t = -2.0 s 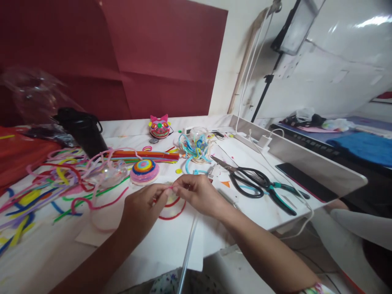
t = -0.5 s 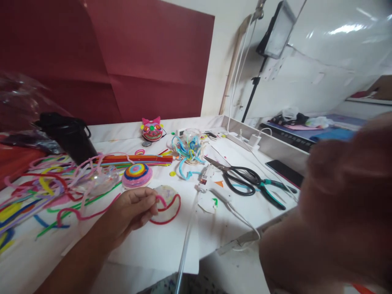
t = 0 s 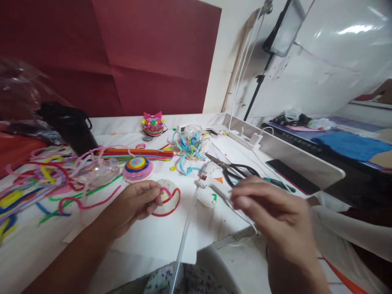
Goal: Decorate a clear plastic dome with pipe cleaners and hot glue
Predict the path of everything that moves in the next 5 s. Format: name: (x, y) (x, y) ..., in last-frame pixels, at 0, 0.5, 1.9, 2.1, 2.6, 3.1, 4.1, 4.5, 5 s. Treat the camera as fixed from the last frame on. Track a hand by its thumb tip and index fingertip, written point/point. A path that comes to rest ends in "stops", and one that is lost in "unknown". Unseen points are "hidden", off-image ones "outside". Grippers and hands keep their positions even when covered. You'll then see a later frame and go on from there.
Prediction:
pink pipe cleaner: (165, 189) (163, 191) (166, 195) (164, 195) (165, 195) (153, 178) (147, 171) (149, 172) (150, 173)
left hand: (164, 187)/(159, 200) (163, 190)/(159, 201) (167, 197)/(160, 203) (165, 197)/(160, 202) (167, 197)/(161, 203) (153, 183)/(147, 187) (146, 176)/(142, 178) (147, 177)/(143, 179) (149, 176)/(146, 181)
right hand: (233, 193)/(229, 192) (164, 197)/(166, 197) (167, 204)/(171, 201) (165, 203)/(170, 200) (164, 202)/(170, 199) (185, 202)/(176, 191) unknown

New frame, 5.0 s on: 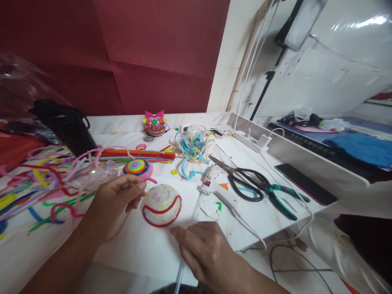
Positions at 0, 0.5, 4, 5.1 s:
pink pipe cleaner: (148, 180) (152, 183) (157, 186) (157, 205)
left hand: (147, 183)/(144, 189) (151, 185)/(148, 191) (155, 192)/(152, 193) (157, 205)/(155, 208)
right hand: (182, 242)/(170, 233) (185, 232)/(174, 225) (195, 249)/(163, 229) (164, 211)/(162, 212)

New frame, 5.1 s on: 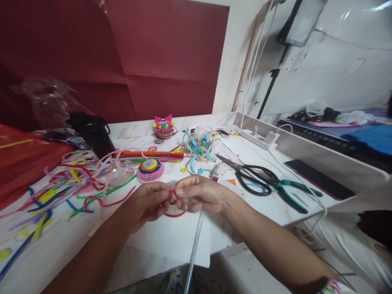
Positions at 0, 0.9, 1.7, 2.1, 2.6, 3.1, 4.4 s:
pink pipe cleaner: (171, 192) (173, 198) (174, 203) (172, 198) (169, 192) (171, 184) (174, 194)
left hand: (171, 192)/(169, 196) (173, 197)/(168, 206) (175, 207)/(172, 211) (173, 200)/(170, 208) (170, 193)/(165, 200) (173, 189)/(169, 190) (171, 202)/(170, 204)
right hand: (178, 194)/(176, 197) (181, 203)/(180, 204) (180, 208)/(179, 207) (179, 202)/(176, 203) (168, 196)/(174, 195) (173, 192)/(177, 189) (182, 194)/(178, 197)

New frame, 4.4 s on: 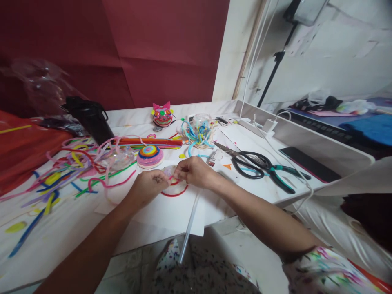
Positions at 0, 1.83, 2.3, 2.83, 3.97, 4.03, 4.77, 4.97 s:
left hand: (169, 183)/(168, 185) (171, 180)/(172, 183) stops
right hand: (179, 177)/(176, 179) (179, 179)/(175, 181) (182, 178)/(175, 181) (181, 179)/(176, 182) (180, 179)/(177, 181) (180, 179)/(177, 181) (161, 127)/(159, 117) unknown

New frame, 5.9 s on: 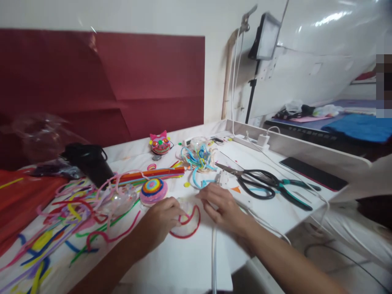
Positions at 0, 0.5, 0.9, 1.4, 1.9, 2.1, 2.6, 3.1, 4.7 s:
left hand: (179, 215)/(186, 220) (180, 214)/(186, 217) (180, 216)/(187, 218) (179, 217)/(187, 217) (180, 216)/(186, 214) (180, 216)/(186, 214) (181, 217)/(187, 215) (180, 217)/(188, 214) (178, 214)/(184, 210)
right hand: (204, 200)/(195, 201) (206, 211)/(196, 217) (185, 191)/(166, 188) (193, 200)/(179, 202) (200, 215)/(190, 217) (196, 215)/(188, 217) (195, 216)/(189, 217) (194, 216)/(187, 217) (285, 177)/(279, 177)

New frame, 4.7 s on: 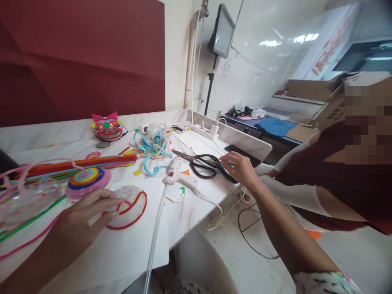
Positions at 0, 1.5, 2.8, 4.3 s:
white hot glue gun: (178, 176) (177, 174) (188, 175) (162, 199)
right hand: (222, 161)/(218, 162) (192, 184)/(186, 179) (198, 193)/(189, 188) (178, 219)/(176, 227)

